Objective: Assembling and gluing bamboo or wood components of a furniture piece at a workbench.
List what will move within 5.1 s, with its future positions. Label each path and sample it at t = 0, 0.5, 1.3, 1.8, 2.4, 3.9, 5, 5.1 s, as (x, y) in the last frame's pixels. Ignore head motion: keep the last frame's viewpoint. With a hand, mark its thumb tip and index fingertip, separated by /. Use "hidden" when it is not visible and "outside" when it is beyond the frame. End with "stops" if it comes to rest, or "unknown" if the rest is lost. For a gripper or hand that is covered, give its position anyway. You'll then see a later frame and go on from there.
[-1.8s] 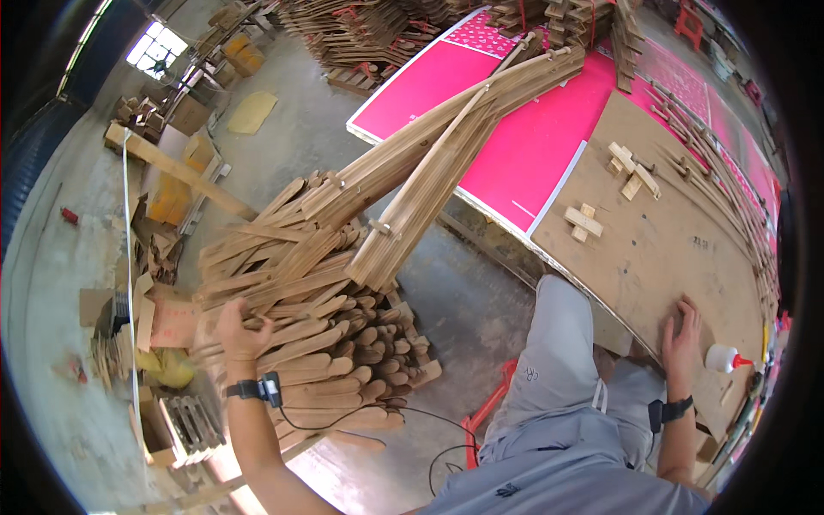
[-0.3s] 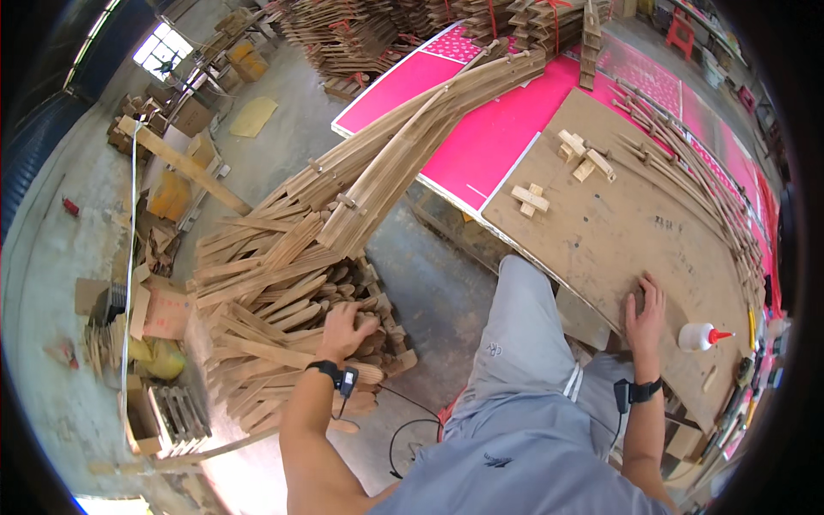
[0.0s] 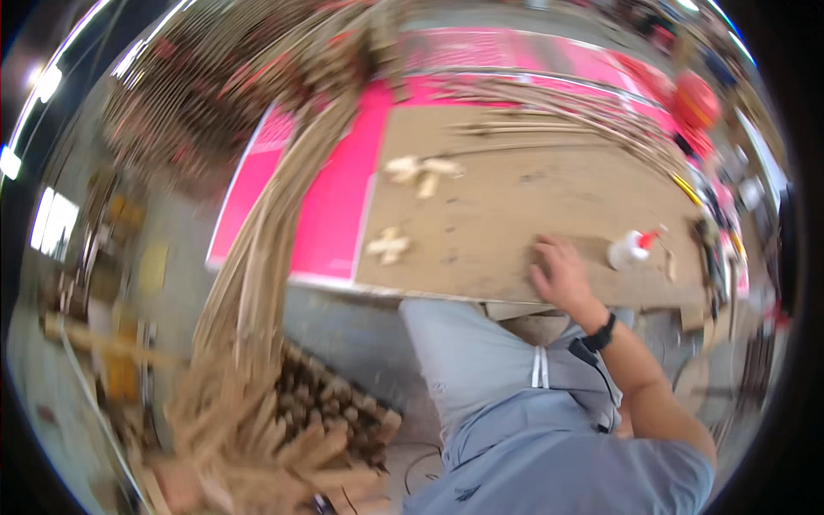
white glue bottle with red nozzle: (628, 250) (628, 250) (628, 250) (590, 267) (592, 274) (606, 286) (603, 288) (599, 286)
flat wooden slat with rounded tip: hidden hidden (394, 247) (571, 216) (570, 229) (564, 228) (578, 231) (574, 230)
flat wooden slat with rounded tip: hidden hidden (344, 178) (584, 193) (561, 238) stops
left hand: (318, 458)/(307, 455) (292, 421)/(270, 409) (330, 281)/(300, 221) (554, 231)/(552, 185) (534, 250)/(532, 198) (568, 258)/(573, 219) (537, 228)/(532, 195) (541, 210)/(534, 184)
right hand: (536, 269)/(539, 248) (527, 270)/(531, 250) (604, 295)/(640, 278) (587, 291)/(604, 267) (624, 269)/(624, 257) (593, 301)/(611, 277) stops

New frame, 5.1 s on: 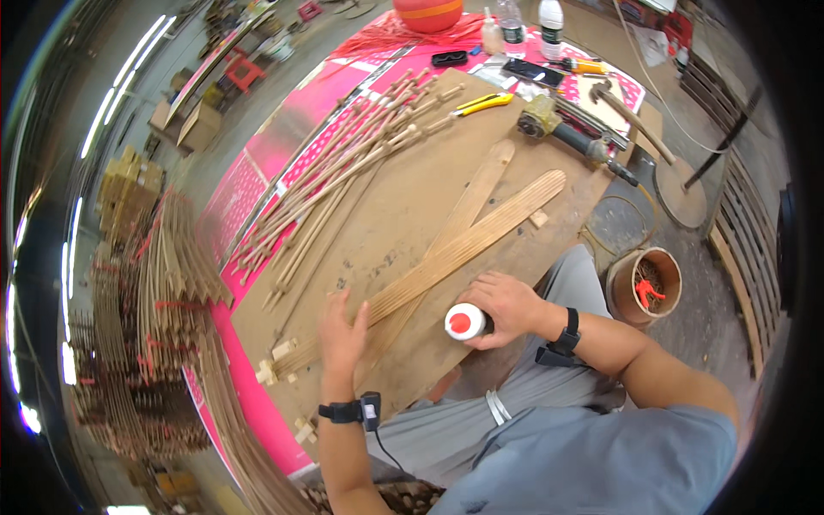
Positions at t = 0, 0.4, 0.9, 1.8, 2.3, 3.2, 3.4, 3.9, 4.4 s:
wooden rod with knob and collars: hidden hidden (324, 196) (389, 278) (393, 302) (388, 317) (393, 307) (402, 285) (399, 290)
left hand: (368, 308)/(348, 290) (321, 232)/(309, 214) (298, 219)/(293, 214) (365, 319)/(353, 309) (380, 327)/(367, 319) (392, 322)/(380, 315) (385, 326)/(376, 320) (371, 329)/(364, 325) (374, 332)/(369, 328)

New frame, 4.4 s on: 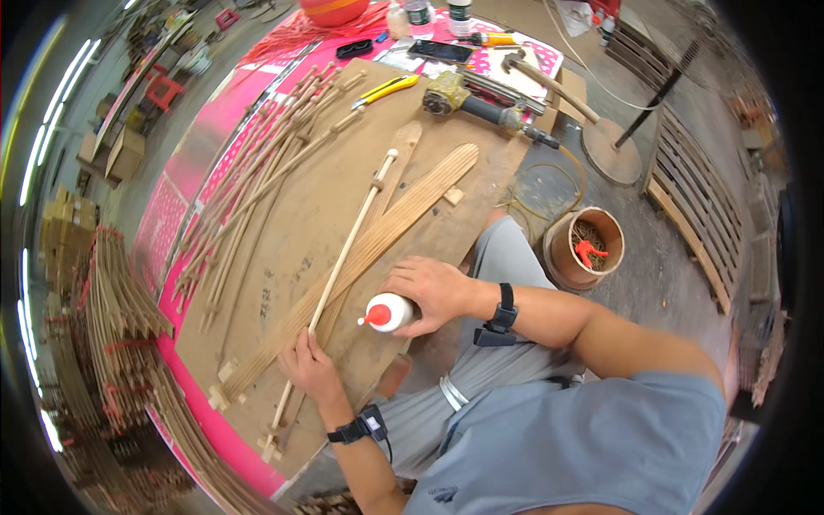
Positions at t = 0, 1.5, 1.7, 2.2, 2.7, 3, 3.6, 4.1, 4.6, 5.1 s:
wooden rod with knob and collars: (327, 290) (333, 306) (331, 310) (328, 286) (438, 281) (566, 167) (628, 352) (665, 348) hidden hidden
left hand: (310, 336)/(305, 333) (338, 311)/(326, 307) (337, 314)/(326, 310) (316, 325)/(309, 318) (336, 371)/(331, 359) (500, 342)/(511, 331) (505, 289)/(515, 282) (545, 284)/(552, 275) (557, 281)/(563, 272) (545, 281)/(549, 271)
right hand: (397, 331)/(385, 296) (414, 314)/(397, 281) (412, 316)/(396, 283) (396, 326)/(382, 284) (562, 195)/(561, 169) (651, 257)/(655, 251) (602, 343)/(594, 340) (611, 368)/(603, 366) (685, 362)/(682, 361) (628, 331)/(626, 326)

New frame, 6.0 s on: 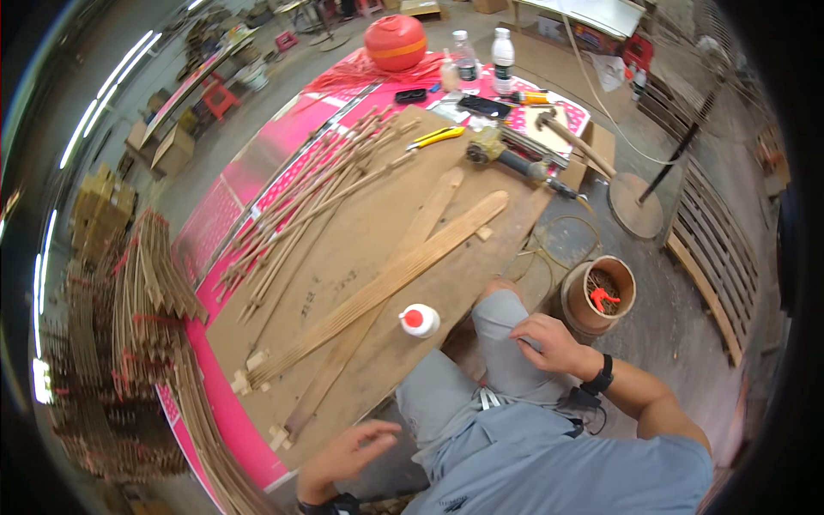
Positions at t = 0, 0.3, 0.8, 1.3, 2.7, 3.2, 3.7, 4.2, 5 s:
wooden rod with knob and collars: (309, 214) (309, 214) (316, 212) (306, 194) (361, 304) (375, 297) (375, 302) (383, 298) (407, 302)
yellow utility knife: (436, 136) (436, 136) (436, 136) (436, 136) (436, 136) (436, 136) (423, 141) (449, 142) (498, 292)
left hand: (392, 441)/(395, 434) (307, 306)/(305, 302) (303, 233)/(301, 217) (288, 224)/(285, 213) (352, 322)/(341, 312) (348, 340)/(343, 332) (349, 347)/(342, 335) (351, 346)/(347, 336) (363, 344)/(362, 329)
right hand: (521, 344)/(515, 337) (442, 348)/(434, 299) (436, 354)/(423, 314) (425, 357)/(415, 318) (412, 331)/(408, 295) (446, 289)/(441, 252) (444, 148)/(438, 138) (446, 164)/(454, 147) (491, 307)/(488, 303)

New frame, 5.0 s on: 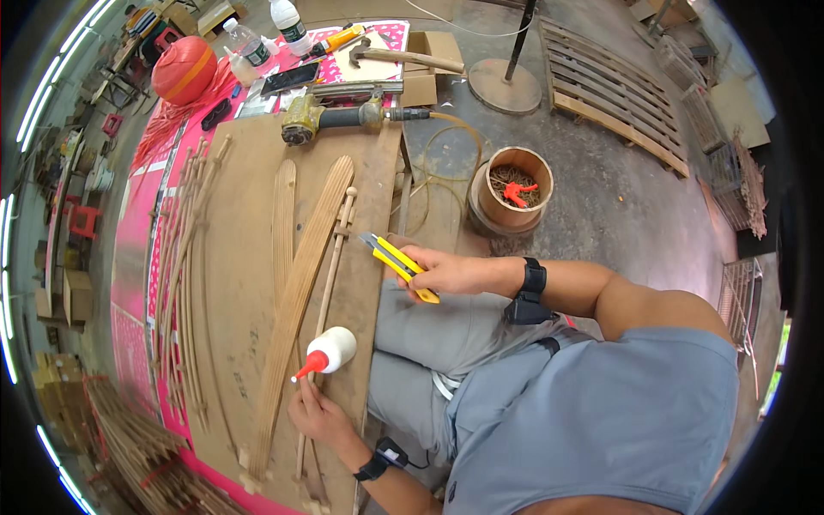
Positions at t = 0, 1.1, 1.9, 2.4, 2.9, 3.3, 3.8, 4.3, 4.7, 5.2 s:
wooden rod with knob and collars: (319, 328) (323, 325) (323, 329) (283, 350) (269, 371) (281, 374) (285, 376) (289, 374) stops
yellow utility knife: (399, 264) (381, 250) (378, 248) (370, 268) (349, 284) (343, 294) (350, 291) (357, 279) (351, 305) (359, 284)
left hand: (312, 388)/(300, 376) (311, 384)/(301, 379) (312, 381)/(305, 374) (256, 425)/(245, 409) (234, 449)/(225, 419) (246, 455)/(233, 427) (254, 455)/(242, 431) (254, 461)/(249, 432) (257, 470)/(248, 431) (263, 473)/(252, 432)
right hand: (401, 283)/(396, 279) (381, 252)/(392, 265) (383, 253)/(396, 257) (390, 291)/(362, 258) (374, 313)/(342, 275) (369, 320)/(341, 280) (376, 319)/(345, 279) (375, 317)/(349, 272) (381, 316)/(352, 275) (381, 312)/(352, 273)

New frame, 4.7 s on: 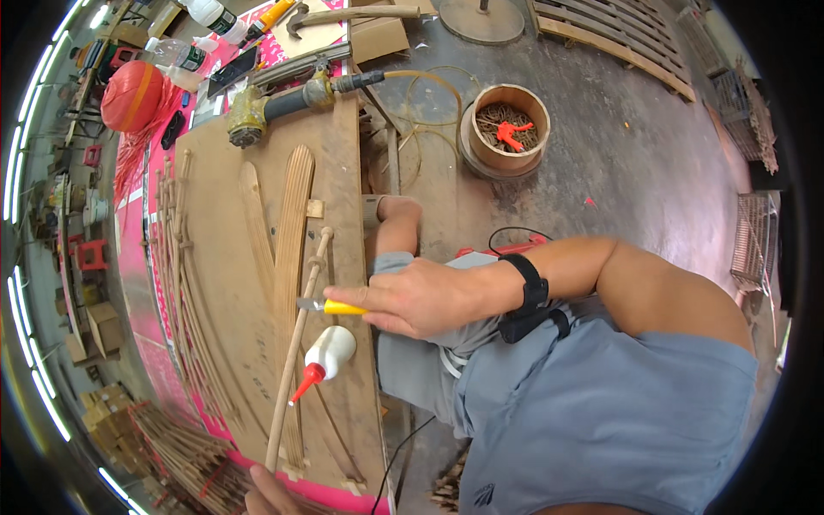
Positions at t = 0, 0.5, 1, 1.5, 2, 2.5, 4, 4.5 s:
wooden rod with knob and collars: (279, 406) (282, 410) (279, 410) (280, 410) (279, 412) (280, 413) (283, 415) outside
yellow utility knife: (339, 308) (343, 284) (345, 282) (347, 286) (343, 304) (341, 306) (353, 288) (370, 255)
left hand: (269, 497)/(254, 468) (274, 498)/(257, 468) (273, 501)/(254, 467) (278, 502)/(255, 470) (276, 500)/(258, 473) (282, 497)/(263, 475) (286, 495)/(269, 477) (302, 461)/(286, 450)
right hand: (372, 313)/(333, 278) (372, 309)/(333, 276) (371, 307)/(332, 271) (378, 301)/(336, 268) (376, 310)/(335, 280) (376, 312)/(332, 278) (387, 311)/(345, 280) (395, 262)/(357, 241)

